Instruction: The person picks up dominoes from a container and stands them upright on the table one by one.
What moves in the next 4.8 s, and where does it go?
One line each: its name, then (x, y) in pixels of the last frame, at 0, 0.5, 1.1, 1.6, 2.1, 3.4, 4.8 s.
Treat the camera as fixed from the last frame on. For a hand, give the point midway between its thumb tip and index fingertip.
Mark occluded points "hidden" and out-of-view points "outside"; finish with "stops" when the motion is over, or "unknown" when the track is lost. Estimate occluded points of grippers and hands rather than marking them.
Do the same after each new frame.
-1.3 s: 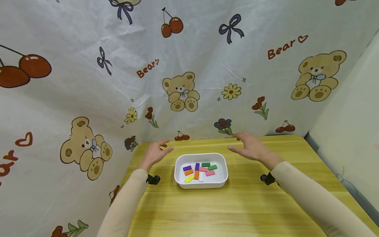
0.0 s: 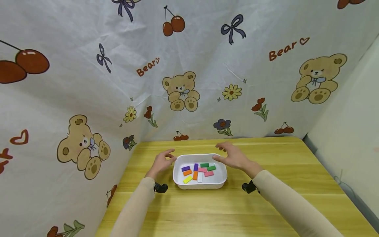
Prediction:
right hand: (217, 153) (211, 158) (208, 163) (206, 167) (205, 170) (209, 177) (207, 176)

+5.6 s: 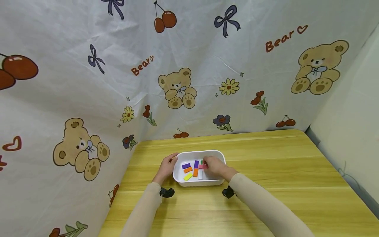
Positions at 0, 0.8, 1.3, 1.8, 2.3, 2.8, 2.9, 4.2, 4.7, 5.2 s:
pink domino: hidden (208, 160) (215, 154) (222, 150) (227, 150) (230, 155) (230, 155) (231, 159) (231, 159) hidden
right hand: (206, 168) (210, 163) (218, 158) (224, 152) (230, 153) (232, 156) (232, 157) (233, 161) (232, 160) (231, 156)

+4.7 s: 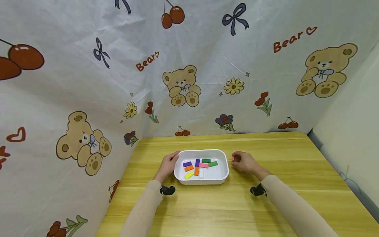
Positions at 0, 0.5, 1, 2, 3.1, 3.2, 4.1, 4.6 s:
right hand: (234, 160) (234, 157) (231, 156) (213, 159) (209, 164) (210, 164) (213, 166) (214, 169)

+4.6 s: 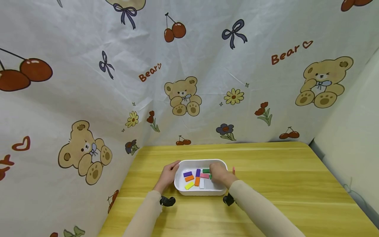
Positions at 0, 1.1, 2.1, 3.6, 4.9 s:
green domino: (210, 176) (209, 176) (207, 171) (216, 166) (231, 164)
right hand: (215, 178) (211, 180) (208, 172) (219, 170) (233, 166)

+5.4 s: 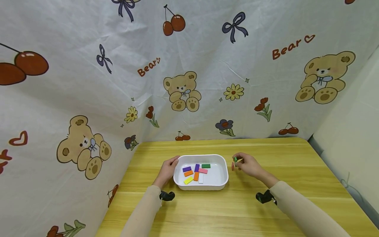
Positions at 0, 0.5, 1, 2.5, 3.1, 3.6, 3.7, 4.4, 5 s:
right hand: (237, 162) (240, 164) (239, 166) (240, 165) (242, 163) (242, 165) (242, 164) (236, 163) (228, 162)

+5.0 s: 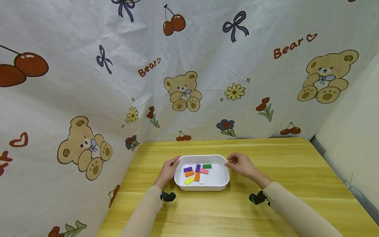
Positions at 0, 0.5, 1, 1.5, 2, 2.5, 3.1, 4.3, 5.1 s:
right hand: (229, 163) (222, 164) (215, 167) (208, 170) (205, 172) (204, 176) stops

